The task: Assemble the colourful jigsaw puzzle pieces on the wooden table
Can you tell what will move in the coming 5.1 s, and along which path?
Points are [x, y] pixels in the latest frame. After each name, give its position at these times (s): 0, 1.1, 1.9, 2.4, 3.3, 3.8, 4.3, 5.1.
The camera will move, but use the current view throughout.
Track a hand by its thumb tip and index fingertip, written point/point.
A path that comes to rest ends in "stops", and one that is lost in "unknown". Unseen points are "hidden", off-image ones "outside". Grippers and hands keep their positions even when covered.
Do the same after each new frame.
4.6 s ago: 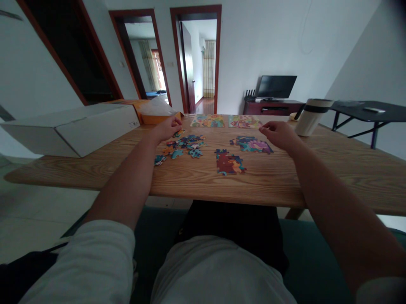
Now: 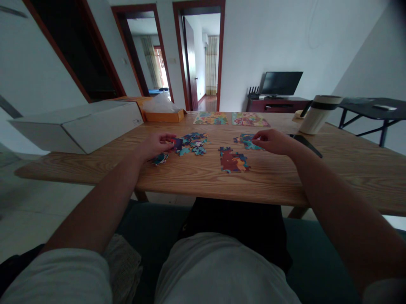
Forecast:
purple and dark blue jigsaw piece: [178, 144] [171, 132] [173, 138] stops
left hand: [177, 146]/[178, 139] [169, 132]/[166, 129] [181, 140]/[176, 138] [172, 145]/[174, 139] [181, 145]/[180, 143] unknown
right hand: [252, 142]/[253, 144] [251, 146]/[252, 149] [249, 146]/[251, 149] [249, 147]/[249, 149] [248, 147]/[249, 149] [247, 148]/[247, 149] [247, 149]/[247, 150] [245, 151]/[245, 150]

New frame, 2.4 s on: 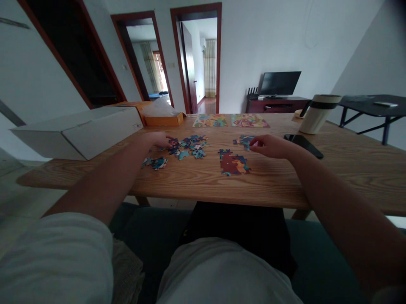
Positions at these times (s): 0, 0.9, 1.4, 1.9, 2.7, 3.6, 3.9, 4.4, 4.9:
red and dark blue jigsaw piece: [173, 150] [173, 150] [173, 150] [173, 150] hidden [214, 167] stops
left hand: [172, 148]/[174, 143] [181, 148]/[180, 146] unknown
right hand: [249, 149]/[249, 150] [248, 149]/[249, 151] [248, 149]/[248, 151] [247, 150]/[247, 151] [245, 152]/[245, 152] [249, 177]/[236, 165] [243, 171]/[236, 162] [239, 164]/[236, 160] [240, 164]/[237, 160]

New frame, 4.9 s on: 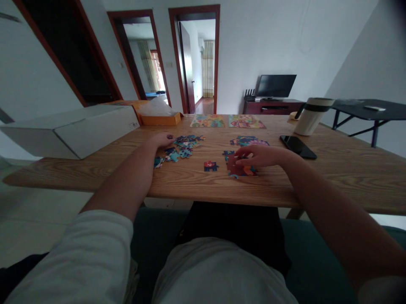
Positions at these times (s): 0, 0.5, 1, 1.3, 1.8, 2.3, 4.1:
purple and dark blue jigsaw piece: [170, 138] [169, 135] [167, 132] [205, 151] [209, 160] stops
left hand: [178, 142]/[175, 140] [171, 145]/[168, 137] [175, 139]/[173, 129] [207, 149]/[206, 144] [212, 156]/[210, 154] [210, 163]/[212, 157] [209, 174]/[215, 166]

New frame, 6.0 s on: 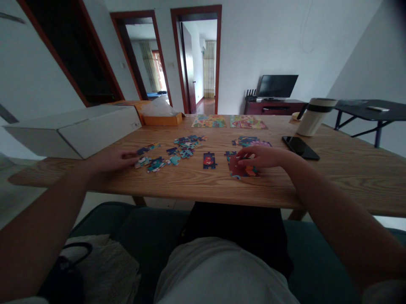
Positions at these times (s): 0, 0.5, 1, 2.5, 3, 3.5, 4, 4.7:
dark teal jigsaw piece: [155, 161] [155, 161] [155, 161] [208, 136] [231, 142] [238, 141] [242, 154] [243, 156]
right hand: [239, 164]/[235, 160] [239, 164]/[236, 159] [239, 165]/[237, 159] [237, 147]/[233, 138] [237, 147]/[232, 138] [241, 138]/[249, 148] [243, 149]/[250, 156] [242, 150]/[247, 151]

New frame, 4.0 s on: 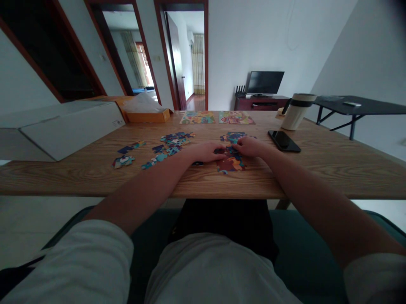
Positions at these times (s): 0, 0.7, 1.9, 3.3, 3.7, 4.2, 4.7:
purple and dark blue jigsaw piece: hidden hidden hidden [198, 153] [205, 154] [207, 152] [208, 152]
red and dark blue jigsaw piece: [197, 163] [197, 163] hidden [199, 161] [207, 163] [208, 159] [210, 159]
left hand: [226, 157]/[229, 154] [225, 158]/[230, 156] [233, 167]/[234, 155] [198, 170]/[206, 148] [206, 171]/[214, 152] [206, 164]/[215, 149] [210, 164]/[215, 148]
right hand: [232, 145]/[238, 152] [231, 146]/[236, 147] [237, 148]/[233, 150] [232, 174]/[221, 156] [232, 175]/[221, 156] stops

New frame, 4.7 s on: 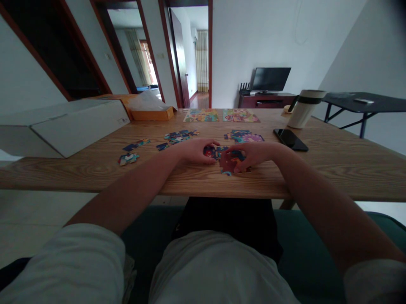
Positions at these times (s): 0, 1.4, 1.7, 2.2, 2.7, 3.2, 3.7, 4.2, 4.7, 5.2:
left hand: [214, 162]/[219, 146] [217, 164]/[217, 159] [209, 163]/[214, 160] [208, 152]/[209, 145] [212, 155]/[215, 143] [210, 165]/[217, 151] [212, 163]/[219, 154] [216, 160]/[220, 155] [216, 165]/[219, 160] [213, 165]/[223, 164]

